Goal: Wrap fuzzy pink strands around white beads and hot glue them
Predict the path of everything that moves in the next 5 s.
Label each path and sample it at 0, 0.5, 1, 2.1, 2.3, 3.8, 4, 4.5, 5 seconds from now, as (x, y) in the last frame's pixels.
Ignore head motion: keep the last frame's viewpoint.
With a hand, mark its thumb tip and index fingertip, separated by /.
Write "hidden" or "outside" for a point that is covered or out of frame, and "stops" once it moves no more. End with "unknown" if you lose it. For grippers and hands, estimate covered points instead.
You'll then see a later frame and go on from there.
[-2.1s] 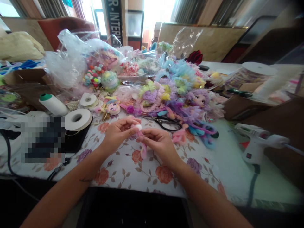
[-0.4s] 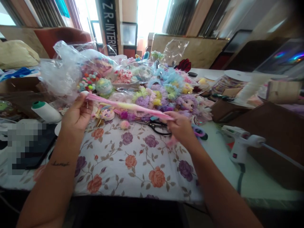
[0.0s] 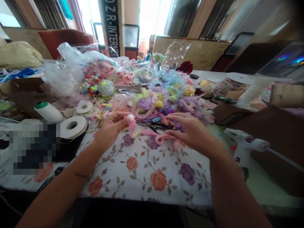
fuzzy pink and yellow strand with white bead: (142, 132) (135, 137) (138, 143) (137, 145) (137, 146) (140, 145) stops
left hand: (130, 116)/(128, 113) (139, 129)/(137, 126) (140, 131)/(138, 127) (140, 132)/(143, 129) (141, 133)/(142, 130) (144, 138)/(150, 133) (144, 137)/(148, 133) (142, 134)/(143, 130) (143, 136)/(148, 133)
right hand: (167, 129)/(162, 122) (137, 137)/(139, 130) (140, 132)/(141, 138) (141, 132)/(138, 136) (140, 133)/(136, 137) (142, 139)/(141, 140) (142, 137)/(143, 140) (142, 133)/(140, 136) (140, 136)/(140, 140)

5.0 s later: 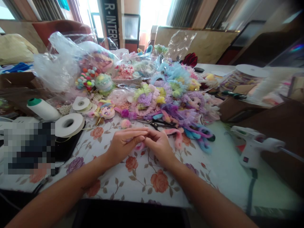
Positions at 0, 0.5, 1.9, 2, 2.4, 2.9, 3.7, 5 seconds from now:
fuzzy pink and yellow strand with white bead: (140, 147) (141, 145) (138, 134) (139, 135) (142, 146) stops
left hand: (144, 136)/(148, 133) (142, 133)/(144, 130) (133, 121)/(132, 116) (133, 121)/(132, 118) (142, 132)/(143, 130) (145, 140)/(146, 123) (139, 130)/(142, 119) (137, 129)/(137, 125)
right hand: (140, 136)/(140, 139) (143, 131)/(141, 136) (139, 139)/(141, 145) (141, 144)/(145, 149) (145, 133)/(143, 129) (141, 138)/(143, 136) (140, 136)/(142, 135) (143, 130)/(145, 126)

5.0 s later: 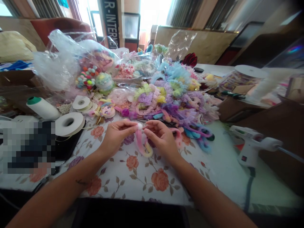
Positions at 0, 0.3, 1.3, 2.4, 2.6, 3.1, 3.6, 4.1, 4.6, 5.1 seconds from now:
fuzzy pink and yellow strand with white bead: (142, 147) (143, 147) (141, 140) (137, 144) stops
white hot glue gun: (253, 141) (253, 141) hidden (162, 141) (161, 141) (161, 141) (160, 142) (159, 143) (159, 144) (163, 142)
left hand: (138, 128)/(137, 124) (137, 125)/(135, 121) (132, 119)/(131, 116) (136, 124)/(138, 122) (136, 124)/(138, 122) (135, 123)/(136, 121) (135, 122)/(135, 120) (135, 122)/(134, 119) (133, 121)/(133, 118) (136, 124)/(137, 122)
right hand: (144, 129)/(146, 125) (137, 137)/(143, 131) unknown

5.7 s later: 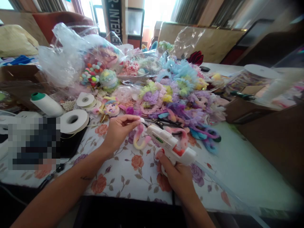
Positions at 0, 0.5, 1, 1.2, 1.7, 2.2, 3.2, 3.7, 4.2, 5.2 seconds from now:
right hand: (157, 150)/(158, 166) (156, 150)/(157, 167) (159, 150)/(159, 160) (158, 150)/(159, 160) (156, 150)/(160, 168) (160, 149)/(157, 159) (157, 151)/(160, 168) (158, 150)/(156, 159) (161, 148)/(160, 160) (157, 151)/(161, 167)

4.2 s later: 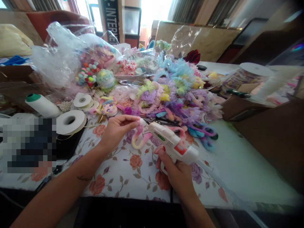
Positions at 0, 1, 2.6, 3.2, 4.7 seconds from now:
fuzzy pink and yellow strand with white bead: (141, 144) (141, 144) (150, 137) (149, 136) (142, 143)
white hot glue gun: (173, 142) (169, 144) hidden (266, 136) (266, 136)
right hand: (158, 147)/(158, 159) (155, 150)/(159, 166) unknown

